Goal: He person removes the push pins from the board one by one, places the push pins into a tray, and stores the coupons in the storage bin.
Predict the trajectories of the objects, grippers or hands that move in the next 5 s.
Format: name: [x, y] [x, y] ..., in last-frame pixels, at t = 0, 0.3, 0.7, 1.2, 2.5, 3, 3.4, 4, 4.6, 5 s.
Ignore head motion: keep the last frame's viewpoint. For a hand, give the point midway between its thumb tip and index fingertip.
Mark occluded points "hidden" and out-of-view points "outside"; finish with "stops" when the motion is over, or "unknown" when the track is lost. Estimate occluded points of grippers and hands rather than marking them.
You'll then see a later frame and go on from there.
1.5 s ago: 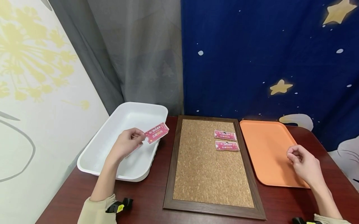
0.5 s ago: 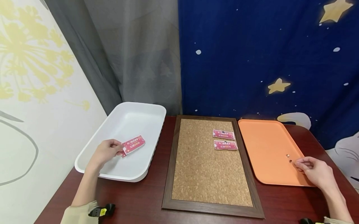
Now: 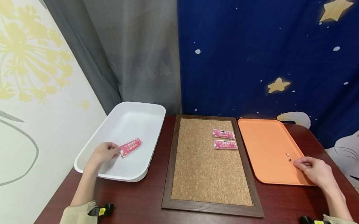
left hand: [115, 151] [115, 152] [112, 151] [114, 145] [142, 140] [154, 138] [167, 138] [185, 140] [198, 142] [203, 144]
right hand: [296, 163] [296, 163] [297, 162] [294, 158] [267, 150] [259, 146] [253, 143] [242, 141] [230, 142] [226, 144]

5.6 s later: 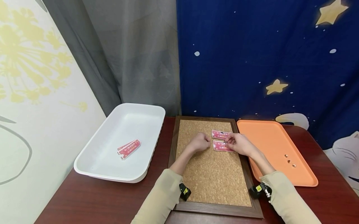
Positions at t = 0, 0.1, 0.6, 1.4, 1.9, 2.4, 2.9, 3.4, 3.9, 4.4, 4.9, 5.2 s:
pink coupon: [223, 147] [223, 147] [224, 146] [223, 146] [223, 146] [222, 146] [217, 148] [210, 145] [201, 141] [183, 137] [164, 137] [153, 138]
metal push pin: [224, 142] [224, 142] [224, 142] [224, 142] [225, 142] [230, 143] [235, 144] [243, 145] [251, 146] [258, 148] [265, 149] [271, 150]
left hand: [207, 144] [208, 144] [211, 145] [210, 146] [210, 145] [207, 146] [204, 147] [196, 144] [187, 140] [168, 137] [149, 138] [138, 140]
right hand: [224, 144] [224, 144] [222, 143] [223, 143] [224, 143] [227, 144] [235, 145] [241, 146] [250, 146] [256, 148] [263, 151] [269, 151]

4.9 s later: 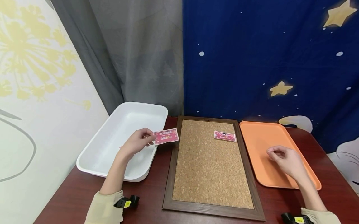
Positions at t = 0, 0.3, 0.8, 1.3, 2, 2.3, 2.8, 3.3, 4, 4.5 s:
pink coupon: [167, 136] [155, 137] [141, 140] [135, 145] [134, 148] stops
metal push pin: [268, 151] [274, 152] [290, 156] [289, 162] [286, 164] stops
left hand: [151, 138] [140, 139] [127, 143] [121, 147] [118, 151] [118, 152] [117, 150] [115, 146] [132, 140] [150, 137]
right hand: [266, 153] [272, 153] [289, 156] [288, 162] [287, 164] [288, 164] [288, 164] [288, 160] [278, 153] [268, 148]

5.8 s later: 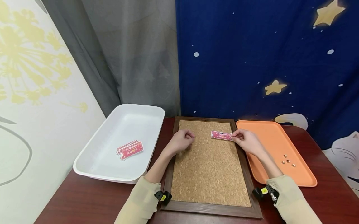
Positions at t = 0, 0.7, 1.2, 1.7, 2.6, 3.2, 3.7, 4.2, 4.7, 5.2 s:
pink coupon: [222, 136] [222, 136] [222, 136] [219, 135] [220, 135] [220, 135] [220, 135] [220, 137] [219, 141] [213, 140]
metal push pin: [221, 133] [221, 133] [222, 133] [222, 132] [222, 132] [221, 133] [222, 133] [224, 135] [231, 138] [237, 140]
left hand: [191, 139] [199, 139] [204, 137] [209, 134] [210, 135] [209, 135] [209, 135] [208, 137] [204, 140] [200, 139]
right hand: [230, 138] [221, 136] [220, 134] [220, 134] [220, 134] [219, 134] [220, 134] [222, 136] [231, 139] [236, 139]

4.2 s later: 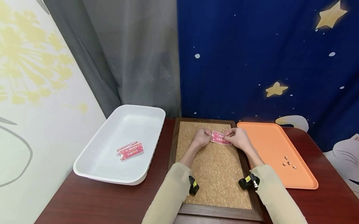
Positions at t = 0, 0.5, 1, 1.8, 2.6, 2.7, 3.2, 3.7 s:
pink coupon: [221, 138] [219, 142] [213, 142] [192, 133] [157, 136] [154, 136] [141, 142] [136, 147]
metal push pin: [225, 137] [231, 139] [238, 141] [254, 145] [271, 149] [273, 150] [278, 155] [279, 156]
left hand: [208, 138] [205, 142] [201, 140] [179, 133] [142, 137] [139, 139] [126, 145] [121, 149]
right hand: [223, 137] [231, 140] [236, 141] [252, 145] [269, 150] [271, 151] [276, 157] [278, 156]

